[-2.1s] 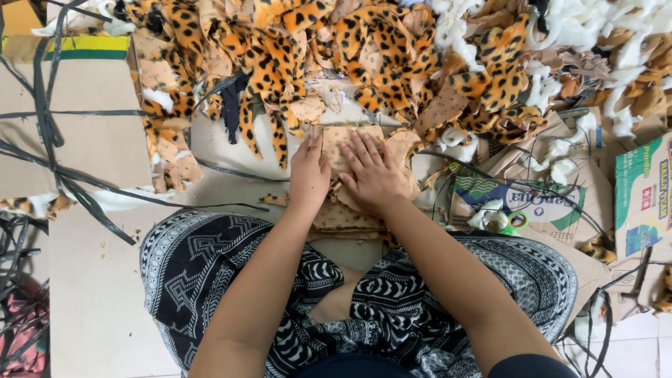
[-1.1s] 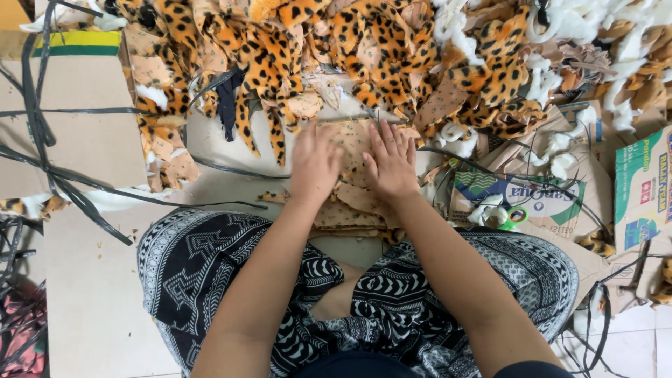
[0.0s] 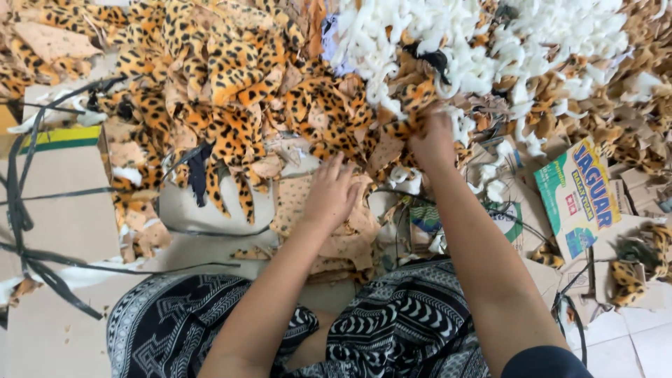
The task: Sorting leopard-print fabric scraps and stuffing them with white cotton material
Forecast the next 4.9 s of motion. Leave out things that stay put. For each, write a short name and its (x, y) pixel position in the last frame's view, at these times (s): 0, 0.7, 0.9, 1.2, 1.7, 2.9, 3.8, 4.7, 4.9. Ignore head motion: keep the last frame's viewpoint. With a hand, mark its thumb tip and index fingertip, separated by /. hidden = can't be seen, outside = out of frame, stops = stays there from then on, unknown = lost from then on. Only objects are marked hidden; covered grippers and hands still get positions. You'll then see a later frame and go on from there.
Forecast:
large white stuffing clump: (383, 37) (377, 43) (384, 34) (454, 31) (492, 46) (382, 139) (325, 208) (320, 206) (321, 203)
left hand: (361, 184)/(355, 167) (389, 149)/(381, 159) (376, 111)/(381, 115) (394, 88)/(392, 75) (482, 65)/(456, 57) (356, 185)/(352, 158) (312, 200)/(294, 188) (286, 191)/(286, 196) (292, 192)/(282, 204)
right hand: (411, 141)/(424, 117) (374, 37)/(385, 12) (420, 21)/(420, 5) outside (553, 22)/(554, 2) (408, 141)/(409, 106) (333, 195)/(344, 180) (342, 194)/(348, 183) (355, 188)/(349, 180)

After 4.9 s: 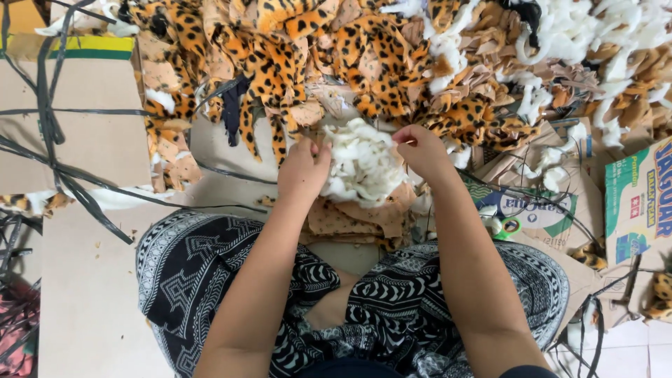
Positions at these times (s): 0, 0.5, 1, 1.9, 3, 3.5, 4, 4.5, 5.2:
large white stuffing clump: (360, 163) (356, 169) (343, 164) (360, 164) (367, 164) (370, 167) (362, 170) (353, 166) (353, 166)
white stuffing with leopard scrap: (446, 55) (446, 55) (446, 55) (446, 55) (446, 55) (483, 33) (527, 30) (543, 74) (381, 186)
left hand: (333, 146)/(319, 157) (350, 172)/(345, 142) (318, 151)/(323, 143) (335, 139)/(341, 121) (364, 173)/(355, 145) (356, 153)/(363, 145) (384, 148)/(389, 140) (432, 162)/(414, 97) (322, 221)/(344, 158)
right hand: (400, 152)/(394, 141) (367, 161)/(357, 142) (349, 157)/(343, 146) (387, 125)/(379, 118) (422, 102)/(421, 99) (505, 29)/(520, 21) outside (667, 49)/(645, 47) (430, 175)/(426, 164)

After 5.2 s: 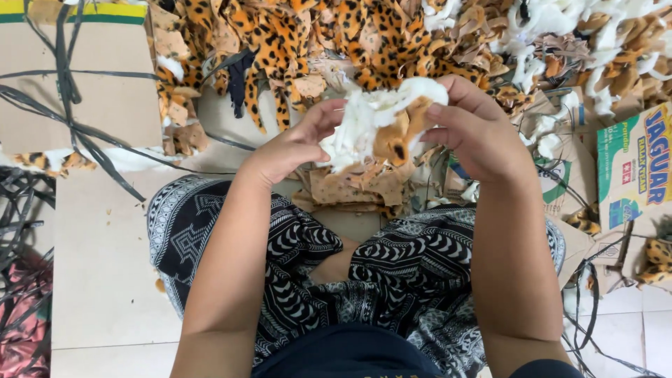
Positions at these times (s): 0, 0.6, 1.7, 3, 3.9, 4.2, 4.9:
white stuffing with leopard scrap: (383, 128) (358, 162) (357, 170) (362, 164) (381, 122) stops
brown fabric scrap: hidden hidden hidden hidden (474, 25) outside (484, 22)
left hand: (328, 163)/(349, 104) (343, 177)/(334, 155) (328, 173)/(333, 165) (350, 184)/(343, 194) (388, 170)/(379, 140) (399, 123)/(394, 120) (480, 86)/(469, 46)
right hand: (429, 109)/(425, 102) (375, 160)/(380, 147) (371, 166)/(376, 162) (378, 182)/(374, 182) (455, 67)/(451, 52) (470, 24)/(467, 10) (508, 3)/outside

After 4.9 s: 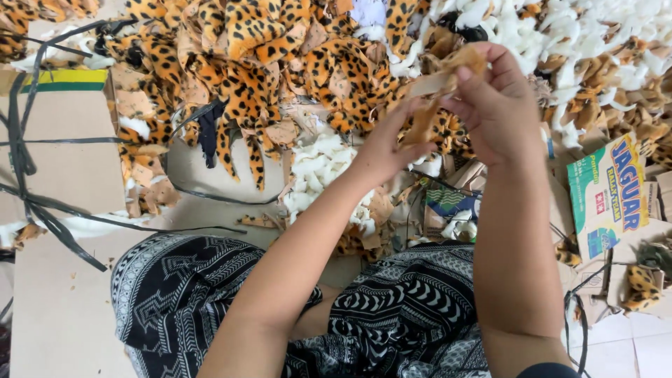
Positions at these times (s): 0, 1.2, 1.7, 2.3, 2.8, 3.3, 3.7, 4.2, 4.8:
brown fabric scrap: (439, 89) (394, 174) (383, 184) (384, 184) (383, 185) (381, 186) (377, 192) stops
left hand: (443, 146)/(431, 102) (369, 186)/(363, 178) (368, 186)/(357, 178) (372, 189)/(373, 175) (374, 202)/(372, 172) (367, 174)/(370, 158) (372, 204)/(377, 175) (402, 147)/(400, 129) (368, 132)/(376, 133)
right hand: (460, 73)/(465, 58) (393, 165)/(392, 152) (372, 181)/(372, 168) (387, 207)/(389, 201) (391, 201)/(389, 201) (378, 190)/(376, 186) (388, 202)/(386, 199) (444, 92)/(433, 82) (412, 100)/(412, 88)

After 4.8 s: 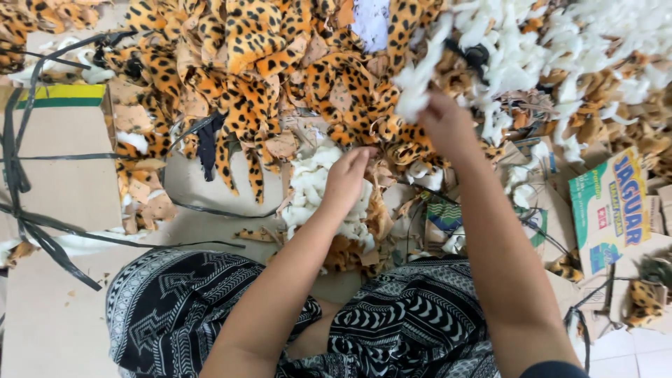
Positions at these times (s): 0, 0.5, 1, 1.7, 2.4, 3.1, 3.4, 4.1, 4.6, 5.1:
small white stuffing strip: (418, 80) (383, 160) (402, 204) (386, 240) (365, 239) (362, 243) (367, 244) (369, 240) (365, 236) (364, 237)
left hand: (367, 151)/(376, 151) (391, 147)/(382, 151) (417, 217)/(400, 212) (356, 236)/(352, 234) (342, 229)/(339, 227) (348, 227)/(347, 225) (351, 242)/(350, 237) (352, 252)/(357, 227) (358, 246)/(362, 234) (354, 238)/(359, 230)
right hand: (412, 120)/(412, 107) (404, 204)/(403, 182) (400, 196)/(386, 185) (392, 232)/(387, 224) (369, 223)/(376, 214) (378, 244)/(379, 245) (383, 267)/(397, 271) (370, 258)/(382, 251) (370, 242)/(372, 244) (370, 233)/(369, 232)

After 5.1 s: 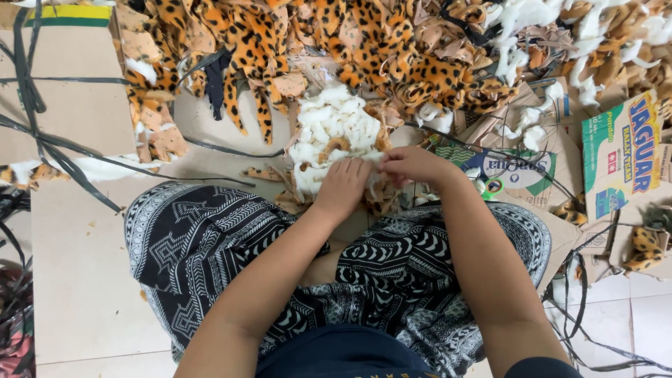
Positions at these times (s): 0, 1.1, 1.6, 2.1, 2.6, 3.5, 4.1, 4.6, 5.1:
square cardboard sheet with printed side: (502, 158) (502, 158) (502, 158) (508, 163) (543, 130) (403, 52) (567, 81) (550, 87) (550, 87)
small tan leopard scrap: (290, 84) (290, 84) (290, 84) (290, 84) (290, 84) (290, 84) (290, 84) (293, 81) (284, 69)
left hand: (363, 176)/(368, 168) (337, 148)/(333, 117) (344, 146)/(334, 117) (403, 164)/(398, 150) (417, 152)/(414, 146) (336, 99)/(312, 53) (317, 128)/(323, 119) (295, 94)/(300, 88) (282, 49)/(277, 48)
right hand: (380, 168)/(378, 170) (340, 138)/(346, 110) (342, 137)/(348, 108) (440, 154)/(448, 144) (549, 52)/(550, 51) (505, 81)/(502, 39) (538, 126)/(532, 148) (335, 69)/(331, 61) (276, 72)/(269, 65)

